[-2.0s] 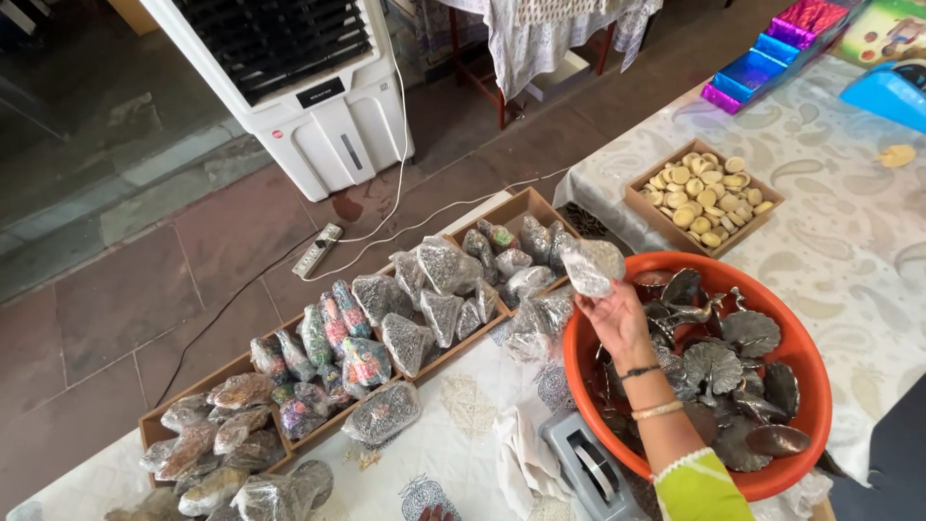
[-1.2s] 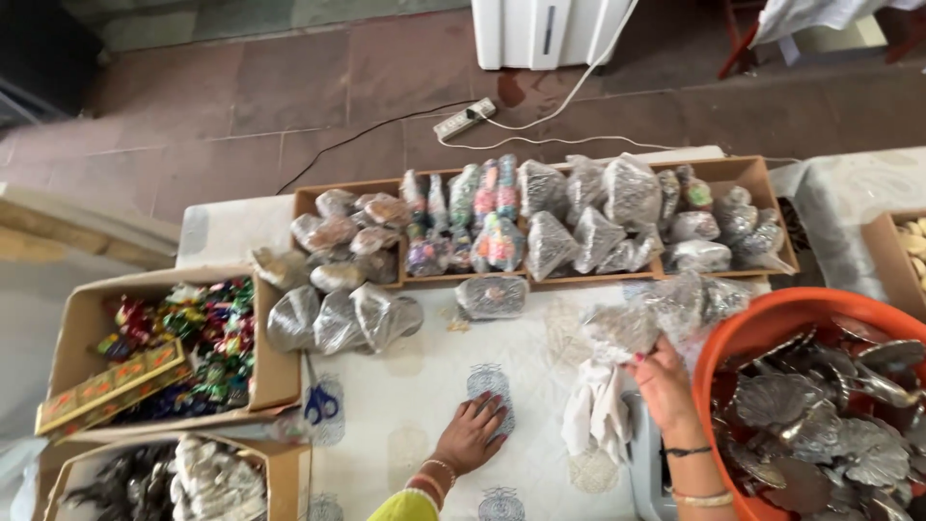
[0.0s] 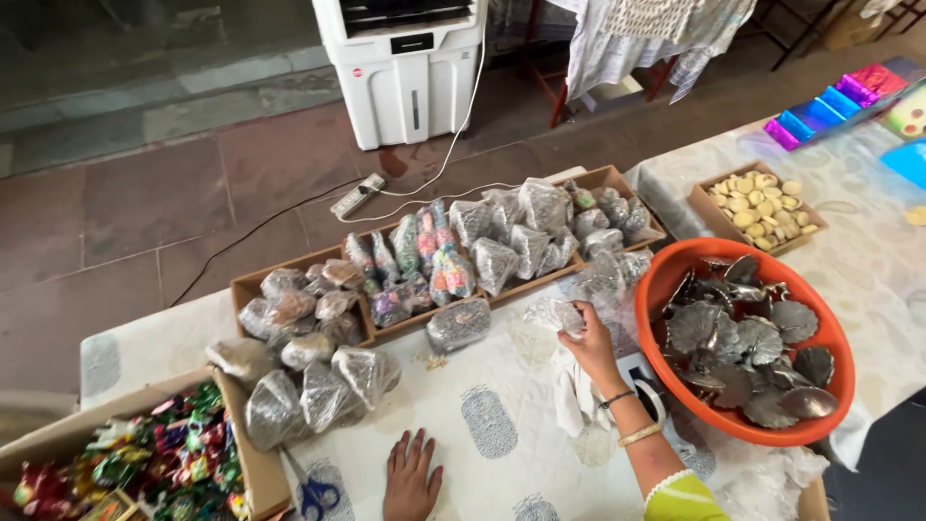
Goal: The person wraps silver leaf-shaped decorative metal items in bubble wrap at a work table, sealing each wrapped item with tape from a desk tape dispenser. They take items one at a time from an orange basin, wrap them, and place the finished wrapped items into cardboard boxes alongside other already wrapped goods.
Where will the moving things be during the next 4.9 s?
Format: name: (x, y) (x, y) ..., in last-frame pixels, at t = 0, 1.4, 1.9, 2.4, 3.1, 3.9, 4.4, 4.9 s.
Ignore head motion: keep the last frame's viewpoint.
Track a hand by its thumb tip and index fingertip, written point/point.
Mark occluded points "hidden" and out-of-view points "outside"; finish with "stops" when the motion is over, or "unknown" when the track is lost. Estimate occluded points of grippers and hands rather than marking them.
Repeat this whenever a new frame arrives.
bubble-wrapped silver item: (557, 316) (563, 238) (564, 233) (560, 223) stops
right hand: (558, 332)/(568, 307) (569, 240)/(565, 235) (570, 233)/(566, 215) (592, 244)/(592, 226) outside outside outside outside

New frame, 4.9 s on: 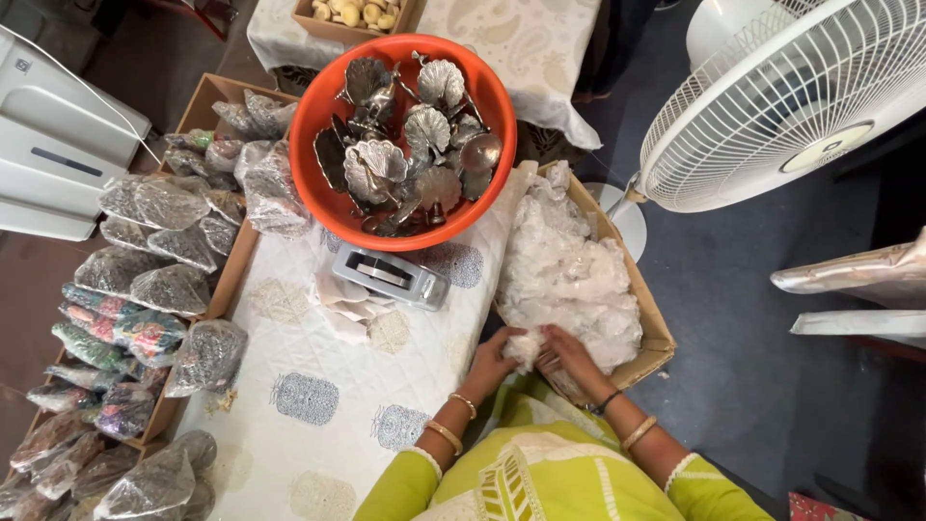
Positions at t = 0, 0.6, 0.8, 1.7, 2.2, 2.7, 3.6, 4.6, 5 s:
clear bubble wrap sheet: (524, 349) (472, 337) (412, 331) (462, 342) (346, 415) (317, 452) (318, 446) (313, 444) (323, 439)
crumpled piece of plastic wrap: (558, 369) (509, 340) (511, 328) (494, 363) hidden hidden hidden hidden hidden
left hand: (522, 362)/(525, 330) (470, 349)/(468, 323) (419, 340)/(415, 320) (457, 365)/(438, 335) (353, 431)/(327, 414) (324, 471)/(303, 457) (325, 466)/(305, 454) (307, 487)/(267, 472) (305, 486)/(296, 479)
right hand: (550, 333)/(540, 329) (510, 351)/(506, 311) (520, 332)/(514, 317) (491, 318)/(500, 297) (535, 335)/(525, 313) (526, 331)/(517, 310) (514, 331)/(507, 317) (330, 390)/(336, 391) (323, 388)/(336, 388)

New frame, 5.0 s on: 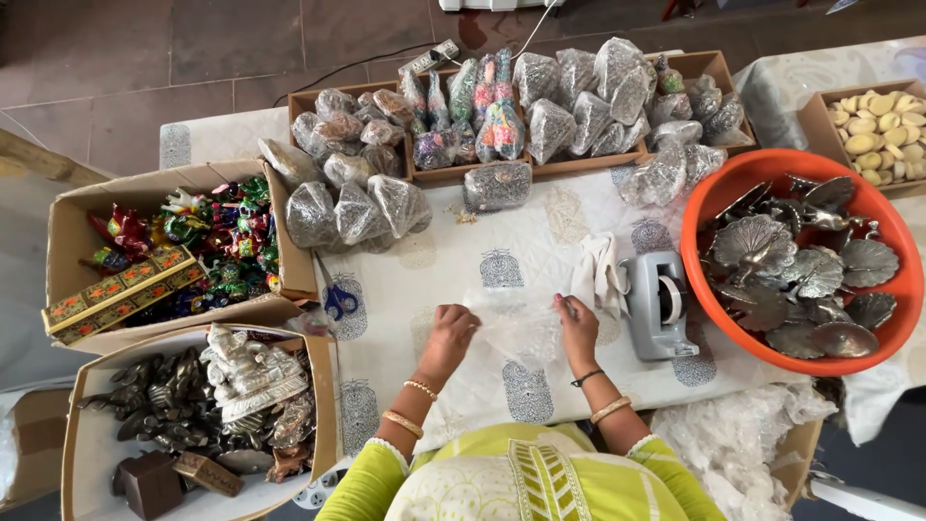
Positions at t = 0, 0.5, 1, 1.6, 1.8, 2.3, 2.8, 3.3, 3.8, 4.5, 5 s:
clear bubble wrap sheet: (514, 324) (516, 322) (509, 319) (507, 323) (507, 320) (505, 330) (510, 335) (516, 328) (497, 281) (521, 298) (517, 302)
left hand: (477, 331)/(481, 322) (496, 362)/(498, 346) (513, 318)/(497, 282) (493, 295)/(492, 294) (499, 285)/(499, 275) (502, 286)/(499, 284) (514, 295)/(516, 292) (497, 279)/(494, 269) (511, 312)/(522, 290) (513, 347)/(534, 313) (509, 348)/(532, 315)
right hand: (551, 300)/(549, 308) (544, 298)/(549, 293) (520, 305)/(522, 290) (523, 300)/(531, 292) (520, 300)/(526, 289) (516, 303)/(522, 287) (519, 307)/(529, 287) (547, 295)/(546, 290) (535, 281)/(534, 273) (543, 267)/(544, 260) (532, 279)/(531, 276)

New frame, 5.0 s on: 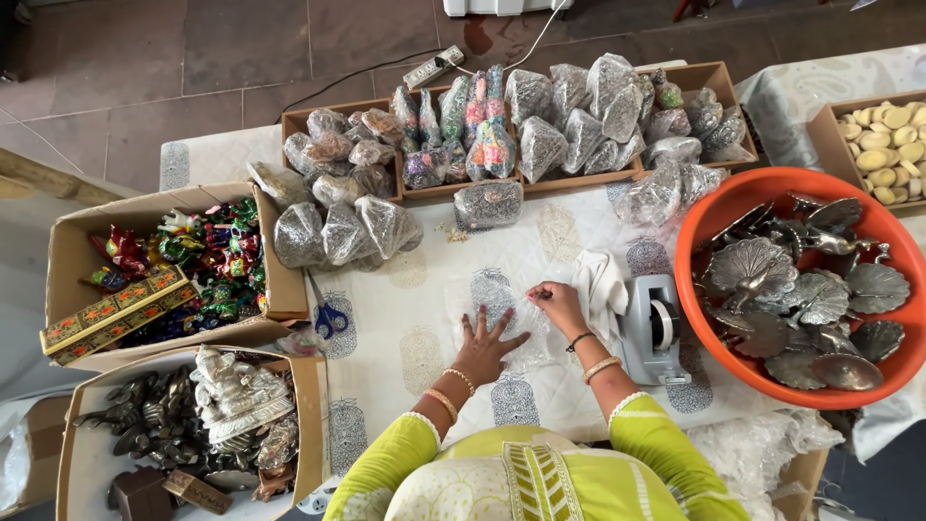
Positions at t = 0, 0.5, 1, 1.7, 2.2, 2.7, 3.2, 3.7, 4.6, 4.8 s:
left hand: (506, 366)/(529, 334) (507, 367)/(530, 335) (501, 361)/(517, 331) (480, 332)/(510, 315) (483, 333)/(511, 305) (487, 335)/(519, 310) (490, 335)/(519, 309) (491, 335)/(516, 304) (478, 339)/(482, 337) (465, 337)/(468, 339)
right hand: (529, 296)/(528, 294) (555, 276)/(554, 278) (531, 291)/(529, 289) (526, 351)/(526, 347) (546, 360)/(543, 353) (518, 344)/(517, 338) (519, 341)/(520, 337) (540, 402)/(532, 399) (500, 357)/(493, 326) (501, 362)/(491, 325)

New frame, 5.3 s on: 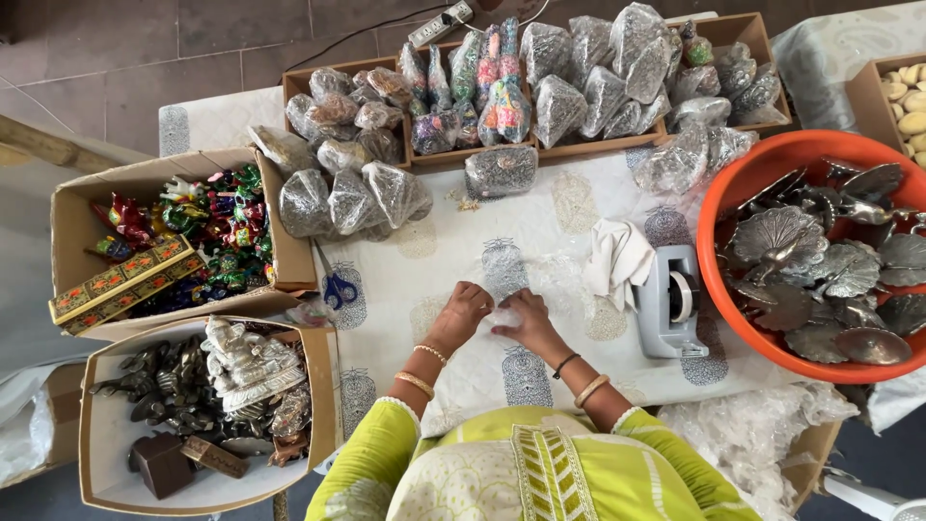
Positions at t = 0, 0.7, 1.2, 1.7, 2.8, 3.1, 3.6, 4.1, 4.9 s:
left hand: (485, 312)/(490, 305) (486, 301)/(488, 296) (495, 298)/(490, 297) (486, 316)/(494, 305) (471, 289)/(478, 284) (485, 346)/(488, 334) (487, 350)/(487, 344) (473, 318)/(470, 318) (454, 317)/(455, 313)
right hand: (493, 329)/(503, 311) (507, 315)/(506, 305) (508, 313)/(506, 308) (499, 322)/(502, 316) (517, 337)/(511, 329) (506, 343)/(509, 323) (496, 350)/(507, 333) (506, 346)/(513, 341) (518, 334)/(528, 325)

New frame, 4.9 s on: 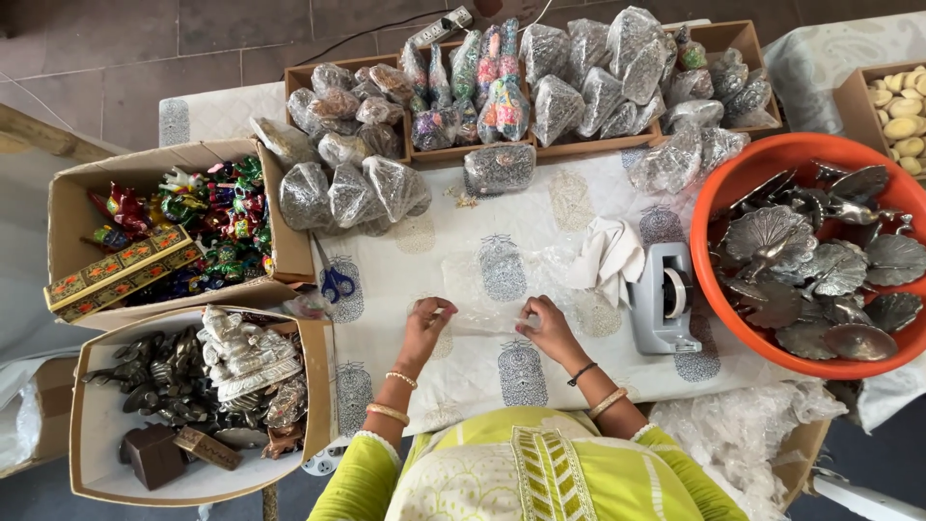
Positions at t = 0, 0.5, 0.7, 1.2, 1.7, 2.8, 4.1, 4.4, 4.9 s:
clear bubble wrap sheet: (506, 292) (513, 286) (514, 284) (519, 283) (543, 286) (552, 295) (550, 302) (551, 302) (560, 299)
left hand: (454, 311)/(455, 307) (490, 307)/(488, 302) (488, 296)/(483, 295) (483, 301)/(484, 300) (499, 329)/(502, 324) (496, 314)/(479, 297) (490, 343)/(479, 304) (483, 341)/(475, 304) (538, 305)/(536, 286)
right hand: (517, 328)/(527, 319) (508, 315)/(508, 307) (514, 309)/(514, 306) (527, 314)/(520, 304) (531, 344)/(525, 338) (509, 324)/(514, 283) (510, 323)/(512, 284) (509, 324)/(513, 284) (500, 333)/(497, 295)

